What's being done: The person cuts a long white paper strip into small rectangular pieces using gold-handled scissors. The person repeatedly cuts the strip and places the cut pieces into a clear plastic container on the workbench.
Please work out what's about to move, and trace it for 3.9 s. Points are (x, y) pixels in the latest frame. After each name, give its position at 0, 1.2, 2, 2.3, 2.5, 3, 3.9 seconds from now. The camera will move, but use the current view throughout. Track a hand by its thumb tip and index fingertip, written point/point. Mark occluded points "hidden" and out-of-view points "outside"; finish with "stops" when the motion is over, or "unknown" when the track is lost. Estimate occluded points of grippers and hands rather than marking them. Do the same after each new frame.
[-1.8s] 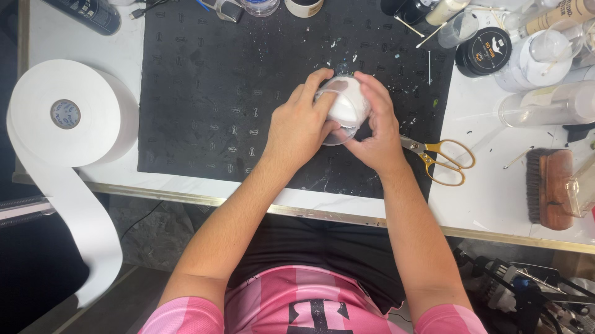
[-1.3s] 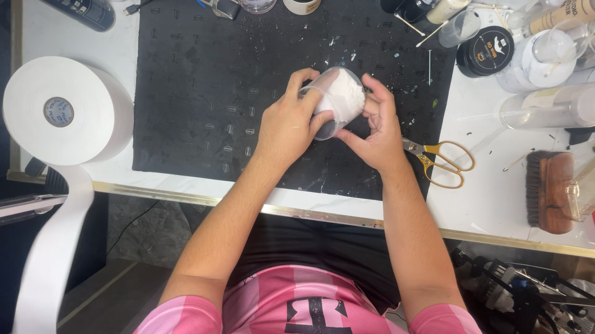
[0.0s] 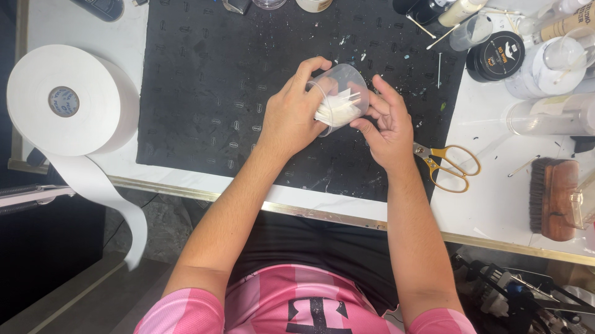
clear plastic container of white paper pieces: (338, 99) (324, 81) (331, 80) (333, 78) (344, 78) (345, 80) (410, 145)
gold-handled scissors: (435, 160) (435, 160) (492, 150) (493, 156) (506, 161) (502, 166) (506, 172)
left hand: (331, 117)/(332, 87) (317, 89)/(308, 65) (319, 92)/(313, 70) (323, 78)/(317, 64) (333, 76)/(327, 56) (331, 86)/(329, 61) (379, 163)/(378, 131)
right hand: (352, 120)/(375, 78) (362, 119)/(371, 110) (490, 164)/(499, 156) (493, 171)/(501, 162) (507, 174)/(512, 168) (502, 177)/(507, 171) (373, 161)/(437, 123)

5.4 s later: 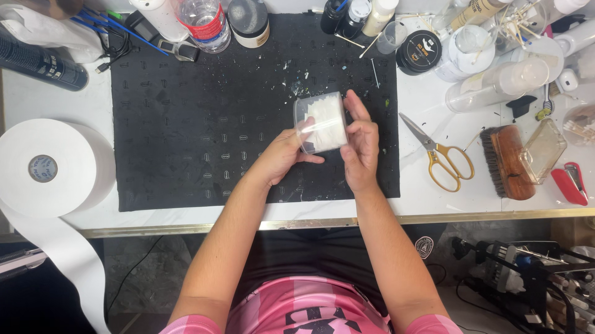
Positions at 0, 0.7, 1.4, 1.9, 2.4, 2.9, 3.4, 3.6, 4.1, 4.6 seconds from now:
clear plastic container of white paper pieces: (321, 123) (347, 108) (353, 99) (349, 94) stops
small clear cup of cotton swabs: (582, 126) (582, 126) outside (580, 160) (410, 153) (405, 141) (397, 146) (401, 147) (393, 138) (388, 136)
curled white paper label: outside outside outside outside (518, 133) (518, 133) (525, 119) (573, 114) outside outside
left hand: (309, 120)/(328, 128) (344, 125)/(334, 94) (340, 103)/(335, 97) (338, 99)/(333, 94) (413, 145)/(422, 107) (391, 143)/(396, 126) (392, 167)/(378, 134) (394, 171)/(380, 133) (393, 159)/(365, 144) (388, 155)/(368, 131)
right hand: (343, 144)/(347, 131) (373, 137)/(383, 122) (585, 138)/outside (559, 162)/(584, 171) (386, 180)/(412, 163) (456, 159)/(472, 148) (477, 144)/(485, 143) (521, 138)/(526, 140) (503, 134)/(528, 126) (538, 60)/(556, 46)

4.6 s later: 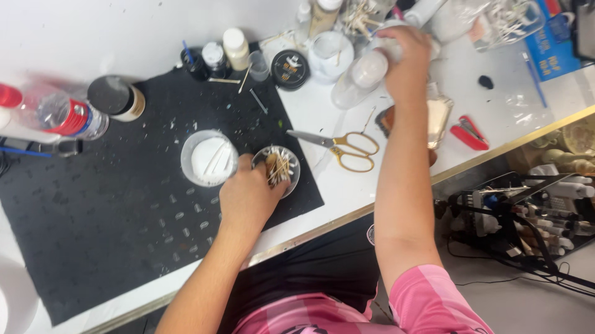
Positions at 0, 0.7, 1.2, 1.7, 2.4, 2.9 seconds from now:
small clear cup of cotton swabs: (276, 170) (239, 171) (217, 191) (208, 199) (211, 215) (245, 222)
larger clear cup of used swabs and scraps: (364, 19) (414, 16) (288, 149) (249, 156) stops
left hand: (288, 184)/(263, 169) (262, 185)/(228, 168) (240, 196)/(213, 195) (227, 188)/(208, 197) (240, 210)/(222, 216) (259, 217)/(250, 211)
right hand: (377, 50)/(381, 36) (415, 47)/(431, 41) (317, 166)/(317, 156) (257, 204)/(269, 165) (241, 231)/(255, 193) (267, 235)/(287, 187)

